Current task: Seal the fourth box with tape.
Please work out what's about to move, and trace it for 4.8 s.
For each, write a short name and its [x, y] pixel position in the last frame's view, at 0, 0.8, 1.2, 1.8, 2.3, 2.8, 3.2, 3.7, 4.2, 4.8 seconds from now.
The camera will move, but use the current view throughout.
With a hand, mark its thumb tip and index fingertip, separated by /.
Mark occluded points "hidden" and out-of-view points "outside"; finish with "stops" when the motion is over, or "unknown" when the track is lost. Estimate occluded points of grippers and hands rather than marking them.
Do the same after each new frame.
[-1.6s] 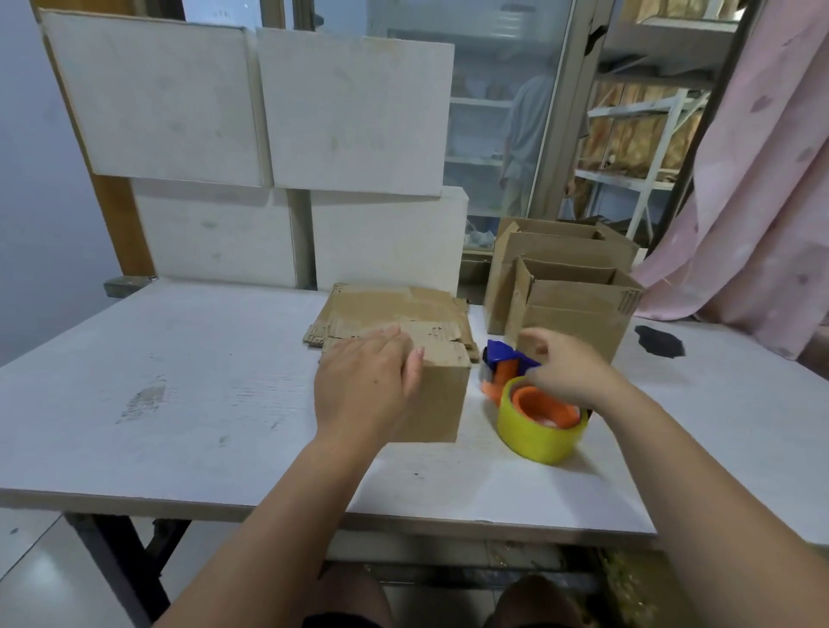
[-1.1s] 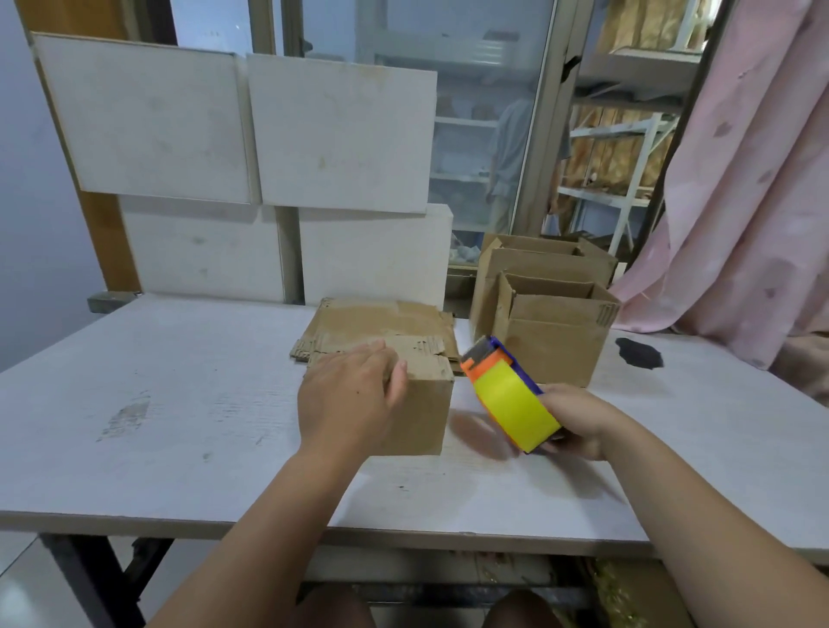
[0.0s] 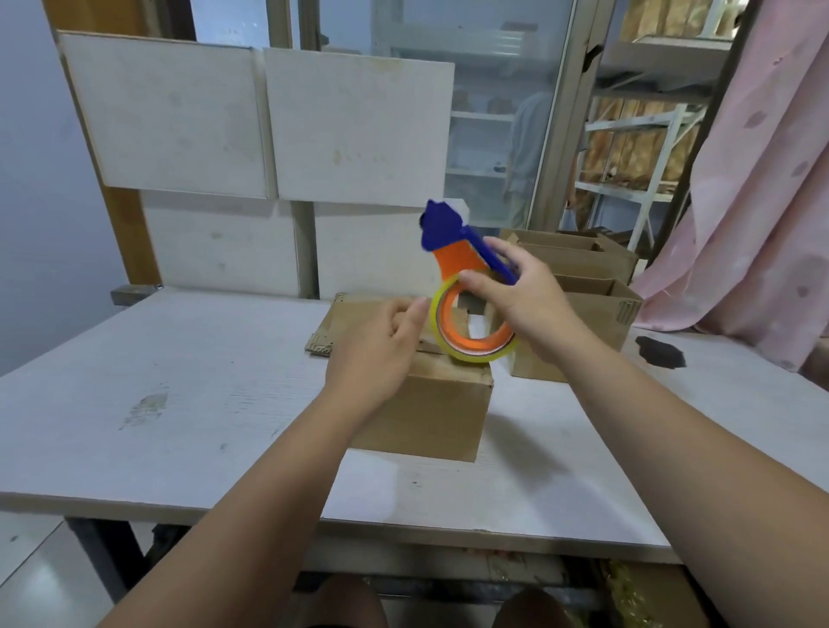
small closed cardboard box: [421, 404] [421, 404] [421, 404] [421, 404] [421, 404] [418, 405] [424, 403] [430, 404] [439, 405] [436, 401]
blue and orange tape dispenser with yellow roll: [466, 287] [429, 295] [425, 288] [408, 288] [410, 289] [414, 288] [413, 287] [456, 294] [457, 298] [508, 303]
left hand: [422, 296]/[421, 314] [355, 307]/[363, 311] [349, 320]/[337, 312] [338, 338]/[345, 347] [345, 342]/[358, 352] [389, 343]/[359, 315] [383, 348]/[374, 327] [398, 345]/[386, 308] [420, 344]/[409, 305] [415, 345]/[404, 308]
right hand: [457, 271]/[478, 240] [417, 274]/[428, 238] [429, 281]/[442, 236] [416, 282]/[431, 229] [414, 284]/[435, 235] [419, 286]/[439, 239] [408, 287]/[410, 232] [462, 294]/[471, 243] [456, 293]/[454, 240] [508, 300]/[510, 243]

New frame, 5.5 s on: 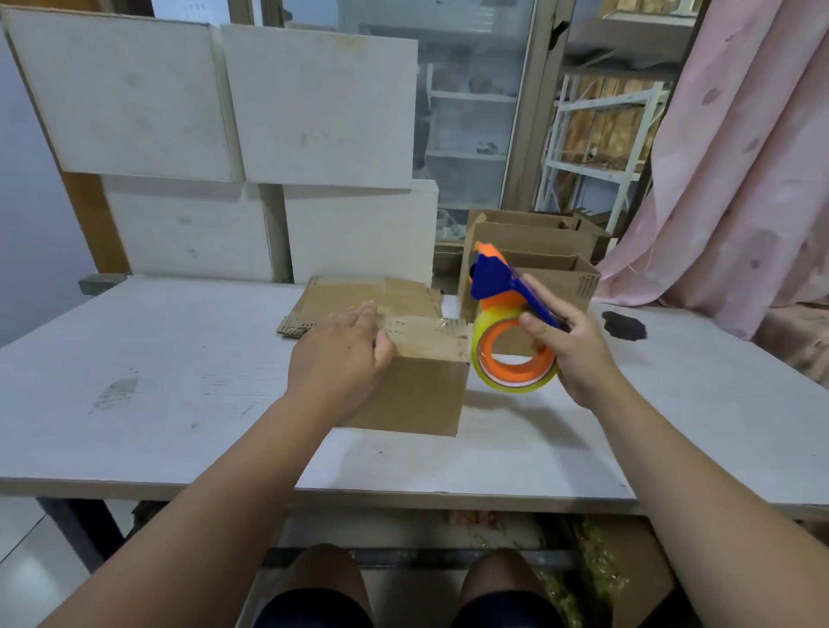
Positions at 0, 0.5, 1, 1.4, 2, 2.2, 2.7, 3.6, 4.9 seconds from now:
small closed cardboard box: [402, 373] [400, 373] [327, 370] [323, 369] [321, 369] [321, 369] [321, 368] [318, 367] [323, 361]
blue and orange tape dispenser with yellow roll: [510, 324] [508, 347] [438, 345] [436, 333] [474, 369] [491, 348] [496, 379] [482, 347] [487, 411]
left hand: [376, 326]/[371, 295] [399, 325]/[387, 309] [407, 359]/[383, 306] [396, 356]/[378, 304] [397, 352]/[379, 306] [396, 352]/[379, 308] [394, 351]/[380, 308] [407, 379]/[404, 332] [423, 365]/[409, 322]
right hand: [516, 314]/[528, 268] [519, 348]/[523, 309] [438, 338]/[449, 294] [432, 322]/[444, 263] [459, 357]/[456, 303] [485, 331]/[487, 280] [480, 362]/[475, 316] [434, 344]/[413, 318] [472, 386]/[449, 435]

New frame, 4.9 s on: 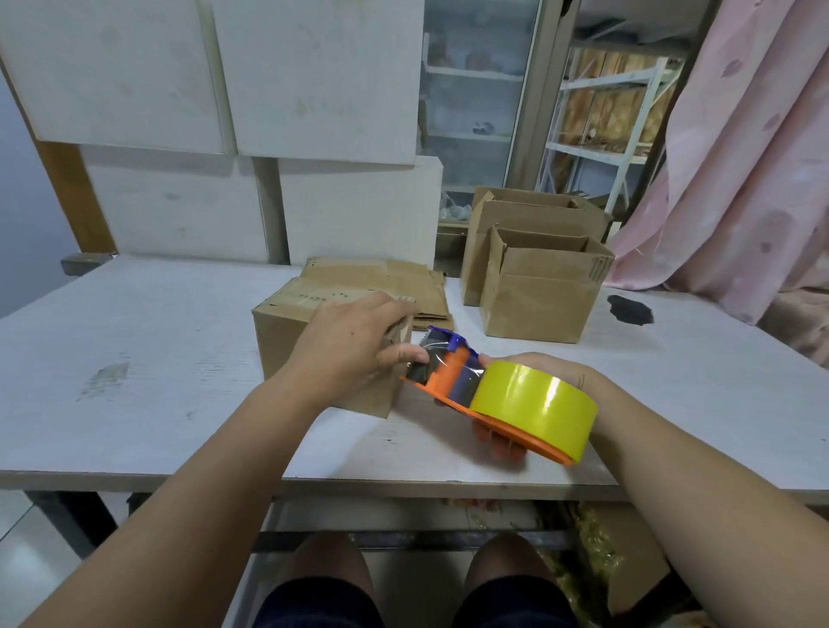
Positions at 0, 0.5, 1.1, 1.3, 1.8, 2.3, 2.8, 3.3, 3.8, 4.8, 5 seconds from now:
small closed cardboard box: [330, 346] [331, 345] [329, 347] [350, 367] [377, 352] [395, 340] [385, 349] stops
blue and orange tape dispenser with yellow roll: [505, 399] [511, 389] [503, 371] [503, 374] [510, 356] [524, 335] [497, 312] [465, 296] [450, 266] [405, 261] [402, 261]
left hand: [440, 350]/[418, 305] [411, 328]/[416, 311] [408, 311]/[408, 286] [409, 336]/[424, 317] [385, 339]/[417, 314] [477, 311]/[445, 322] [411, 300]/[434, 287] [419, 276]/[429, 285] [387, 275]/[393, 276] [334, 313]/[343, 321] [334, 317]/[345, 323]
right hand: [491, 372]/[463, 423] [483, 368]/[461, 402] [492, 346]/[484, 363] [495, 347]/[483, 368] [511, 340]/[491, 339] [508, 332]/[522, 281] [480, 309]/[511, 242] [445, 306]/[465, 224] [424, 281]/[435, 185] [391, 244]/[397, 186] [384, 243]/[395, 185]

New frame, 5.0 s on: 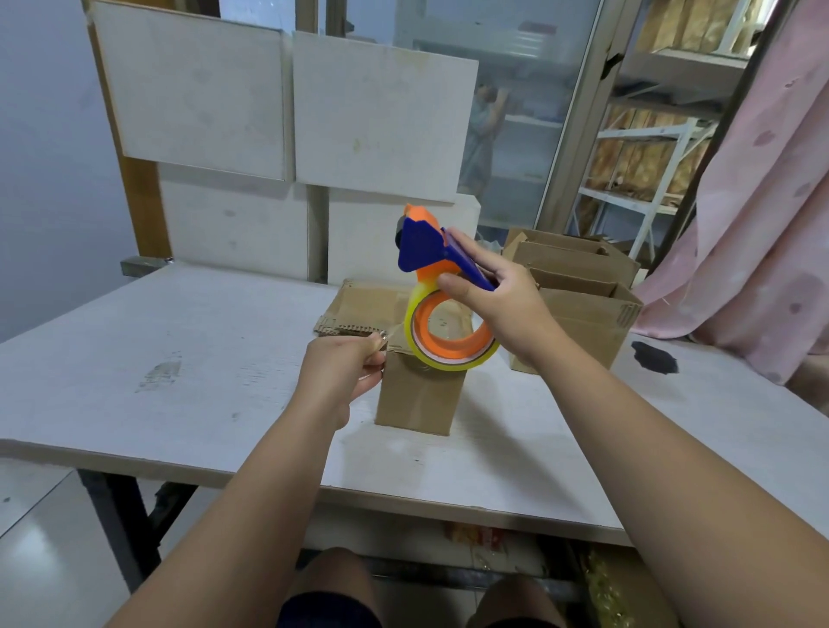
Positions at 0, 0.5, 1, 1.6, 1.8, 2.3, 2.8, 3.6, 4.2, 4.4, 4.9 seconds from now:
small closed cardboard box: [422, 375] [422, 375] [422, 375] [426, 378] [430, 378] [439, 377] [441, 374] [443, 371] [412, 368] [412, 369] [419, 369]
blue and orange tape dispenser with yellow roll: [448, 293] [439, 294] [441, 295] [439, 299] [451, 303] [484, 299] [513, 319] [528, 363] [495, 358] [500, 346] [533, 357]
left hand: [377, 338]/[387, 344] [372, 327]/[383, 361] [346, 363]/[352, 338] [411, 363]/[405, 336] [410, 354]/[415, 343] [410, 361]/[420, 334] [410, 366]/[428, 344] [404, 360]/[417, 345] [422, 386]/[420, 344] [426, 378]/[424, 347] [442, 361]/[430, 346]
right hand: [435, 275]/[447, 225] [427, 284]/[440, 228] [427, 284]/[440, 227] [415, 288]/[412, 229] [426, 294]/[420, 232] [468, 294]/[480, 231] [491, 312]/[487, 253] [516, 363]/[530, 300] [478, 351]/[492, 292] [488, 348]/[491, 281] [535, 351]/[536, 294]

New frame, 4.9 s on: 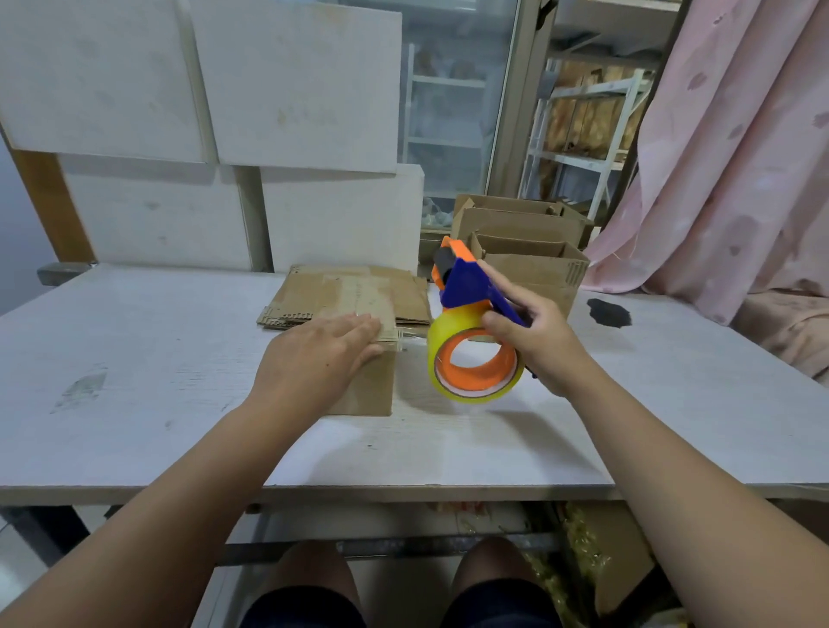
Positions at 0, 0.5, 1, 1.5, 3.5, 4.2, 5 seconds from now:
blue and orange tape dispenser with yellow roll: [473, 326] [507, 338] [492, 370] [490, 347] [534, 390] [518, 364] [509, 367]
left hand: [381, 342]/[371, 327] [372, 350]/[372, 327] [373, 347]/[370, 325] [394, 382]/[414, 328] [422, 362]/[431, 339] [402, 340]/[413, 330] [386, 332]/[409, 284]
right hand: [470, 321]/[473, 261] [499, 333]/[504, 269] [468, 364]/[451, 304] [446, 344]/[424, 308] [526, 356]/[509, 396] [516, 368]/[524, 371] [433, 337]/[401, 301]

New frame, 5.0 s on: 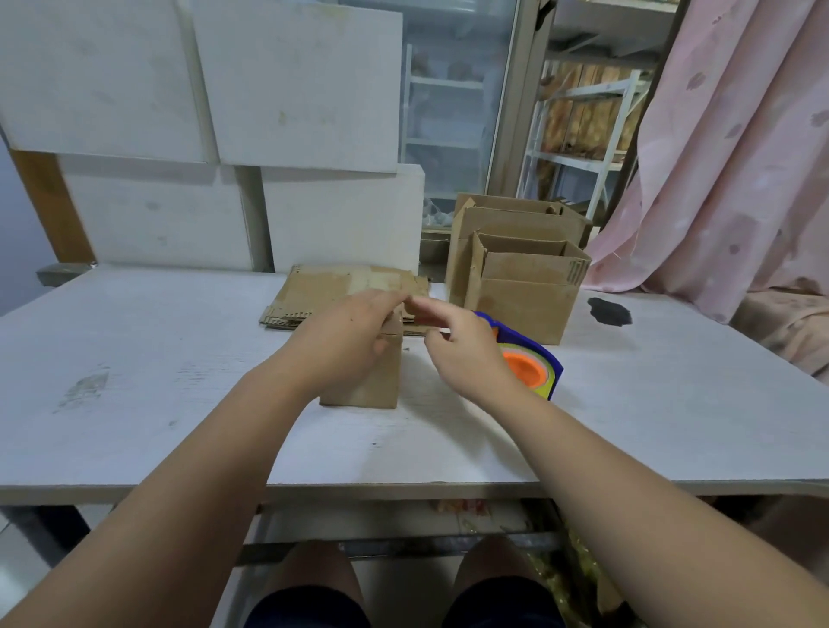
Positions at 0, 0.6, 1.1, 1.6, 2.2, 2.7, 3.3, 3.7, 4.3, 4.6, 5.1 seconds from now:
left hand: [389, 330]/[412, 282] [297, 316]/[326, 307] [307, 345]/[325, 328] [323, 344]/[329, 328] [317, 341]/[331, 331] [312, 318]/[337, 315] [349, 341]/[367, 307] [363, 338]/[364, 322] [339, 329]/[362, 305] [334, 336]/[352, 308] [352, 345]/[350, 316]
right hand: [436, 335]/[404, 299] [409, 328]/[386, 321] [399, 347]/[380, 321] [388, 355]/[379, 318] [400, 340]/[382, 316] [387, 333]/[377, 318] [371, 339]/[363, 312] [371, 336]/[361, 310] [391, 329]/[372, 313] [388, 331]/[373, 313] [370, 341]/[365, 317]

